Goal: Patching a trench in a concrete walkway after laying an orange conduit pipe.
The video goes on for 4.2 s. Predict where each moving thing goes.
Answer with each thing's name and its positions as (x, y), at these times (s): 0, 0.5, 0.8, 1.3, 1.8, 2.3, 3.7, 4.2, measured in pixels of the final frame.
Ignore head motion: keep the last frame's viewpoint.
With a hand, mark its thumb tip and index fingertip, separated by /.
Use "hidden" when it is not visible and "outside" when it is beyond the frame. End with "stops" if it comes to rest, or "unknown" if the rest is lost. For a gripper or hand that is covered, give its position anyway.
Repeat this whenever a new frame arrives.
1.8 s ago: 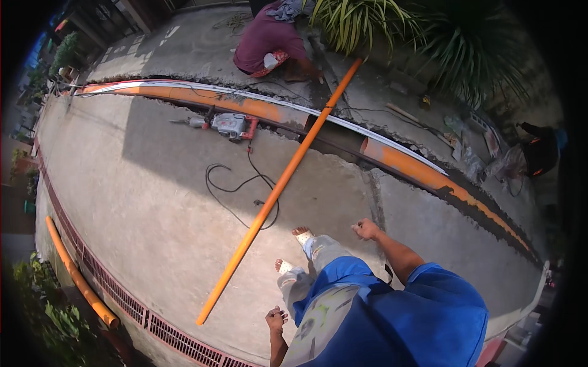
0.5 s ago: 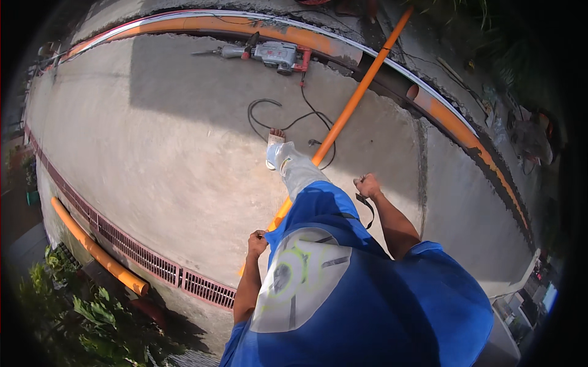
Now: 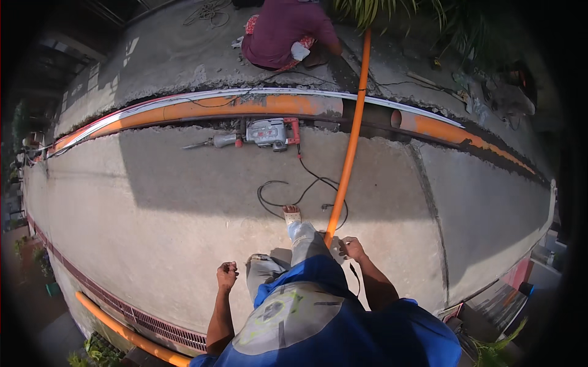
left hand: (235, 259)/(236, 263) (229, 213)/(227, 215) (201, 195)/(198, 198) (221, 184)/(218, 186) (209, 178)/(206, 181) (199, 211)/(196, 213) (257, 210)/(243, 200) (260, 209)/(247, 200)
right hand: (340, 240)/(341, 244) (321, 269)/(318, 273) (273, 287)/(269, 293) (274, 280)/(273, 280) (263, 283)/(261, 286) (300, 275)/(300, 279) (288, 267)/(296, 265) (291, 266)/(305, 263)

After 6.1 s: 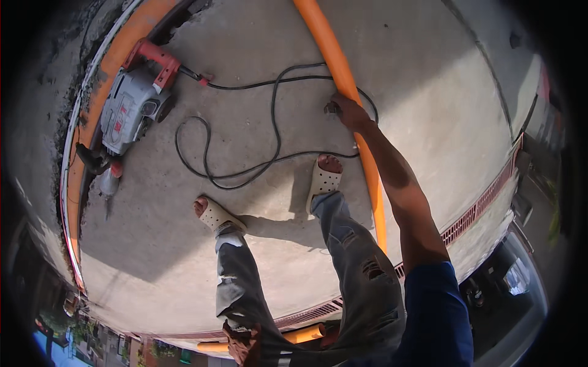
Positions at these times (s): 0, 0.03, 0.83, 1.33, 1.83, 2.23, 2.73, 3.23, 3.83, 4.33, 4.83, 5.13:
black power cord with plug: (277, 136) (280, 134) (185, 273) hidden hidden hidden outside (135, 357) (117, 339) (113, 350) (107, 360) outside
left hand: (258, 325)/(229, 320) (259, 323)/(230, 319) (233, 319)/(191, 302) outside outside/(169, 359) (162, 364)/(151, 344) (116, 314)/(117, 316) (99, 313)/(95, 302) (73, 288)/(76, 285) (80, 282)/(83, 280) (78, 281)/(81, 279) (85, 288)/(87, 286)
right hand: (340, 106)/(335, 98) (346, 102)/(341, 95) (225, 296)/(231, 303) unknown

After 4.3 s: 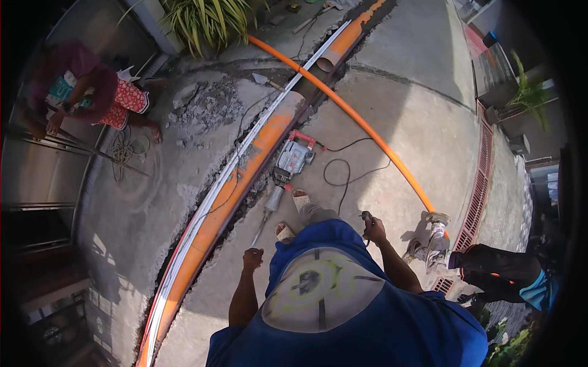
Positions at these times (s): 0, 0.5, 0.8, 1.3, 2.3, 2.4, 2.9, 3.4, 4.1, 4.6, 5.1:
black power cord with plug: (346, 187) (344, 191) (345, 190) (346, 189) (349, 190) (348, 191) (346, 189) (355, 160) (349, 103) (286, 84) (252, 82)
left hand: (263, 248)/(261, 251) (255, 253)/(255, 256) (261, 258)/(261, 261) (261, 252)/(260, 256) (261, 256)/(260, 260) (261, 254)/(260, 258) (264, 242)/(263, 244) (350, 181)/(348, 168) (347, 104)/(344, 116) (289, 84)/(285, 91) (258, 80)/(258, 83)
right hand: (365, 215)/(365, 223) (358, 214)/(358, 221) (355, 212)/(356, 220) (356, 218)/(359, 225) (350, 222)/(353, 226) (348, 222)/(351, 226) (358, 208)/(359, 216) (357, 142)/(358, 151) (370, 82)/(371, 83) (316, 100)/(317, 105) (284, 89)/(287, 87)

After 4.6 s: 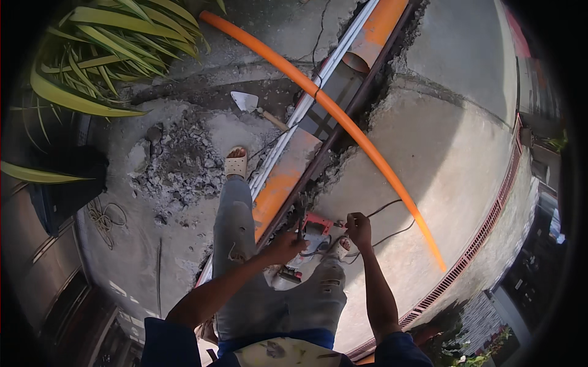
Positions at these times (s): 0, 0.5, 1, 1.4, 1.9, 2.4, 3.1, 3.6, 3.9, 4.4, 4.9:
black power cord with plug: (302, 225) (235, 182) (227, 174) (228, 173) (218, 179) (212, 214) (239, 184) (254, 198) (260, 206) hidden hidden
trowel with wooden handle: (258, 110) (258, 110) (258, 110) (258, 110) (258, 110) (258, 110) (258, 110) (263, 113) (250, 105) (262, 135) (285, 123)
left hand: (308, 238)/(300, 246) (246, 184)/(247, 195) (237, 175)/(240, 187) (239, 175)/(242, 190) (231, 185)/(233, 197) (225, 228)/(225, 237) (249, 188)/(252, 199) (264, 203)/(265, 214) (270, 212)/(269, 223) (283, 240)/(274, 236) (279, 239)/(271, 233)
right hand: (348, 214)/(348, 215) (290, 111)/(295, 105) (291, 113)/(295, 111) (248, 107)/(255, 97) (292, 94)/(299, 98) (290, 94)/(299, 100) (265, 112)/(265, 108) (284, 126)/(286, 126) (256, 113)/(258, 115) (258, 160)/(270, 144) (274, 143)/(284, 137)

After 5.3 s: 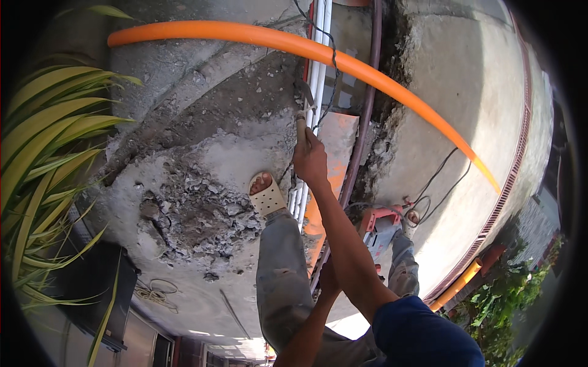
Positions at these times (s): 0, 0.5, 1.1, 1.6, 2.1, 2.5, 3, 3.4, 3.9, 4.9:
trowel with wooden handle: (302, 112) (295, 123) (285, 107) (293, 103) (294, 91) (295, 103) (294, 100) (294, 71) (299, 79) (284, 109)
left hand: (352, 266)/(337, 254) (344, 265)/(336, 256) (341, 257)/(330, 261) (342, 257)/(332, 263) (339, 258)/(329, 263) (343, 265)/(332, 255) (335, 260)/(323, 261) (335, 262)/(325, 264) (346, 265)/(337, 255) (337, 261)/(326, 253)
right hand: (301, 142)/(308, 127) (295, 152)/(305, 136) (289, 122)/(294, 116) (299, 130)/(303, 120) (292, 109)/(299, 95) (287, 128)/(295, 116) (288, 128)/(293, 116) (286, 92)/(292, 84) (283, 91)/(288, 88) (282, 134)/(291, 118)

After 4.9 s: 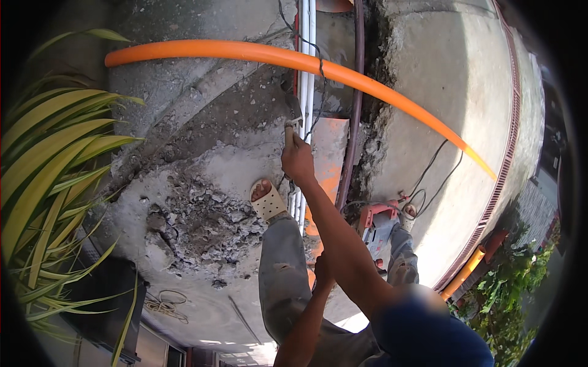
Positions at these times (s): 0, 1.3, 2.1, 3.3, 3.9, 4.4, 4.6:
trowel with wooden handle: (290, 123) (295, 113) (286, 145) (288, 124) (295, 110) (281, 104) (315, 111)
left hand: (344, 257)/(333, 251) (337, 249)/(331, 246) (331, 259)/(329, 254) (341, 253)/(331, 254) (347, 251)/(337, 255) (337, 254)/(328, 254) (355, 255)/(349, 255)
right hand: (287, 143)/(294, 129) (287, 119)/(285, 122) (285, 168)/(293, 151) (290, 147)/(293, 134) (296, 124)/(299, 116) (277, 119)/(285, 113) (310, 124)/(314, 120)

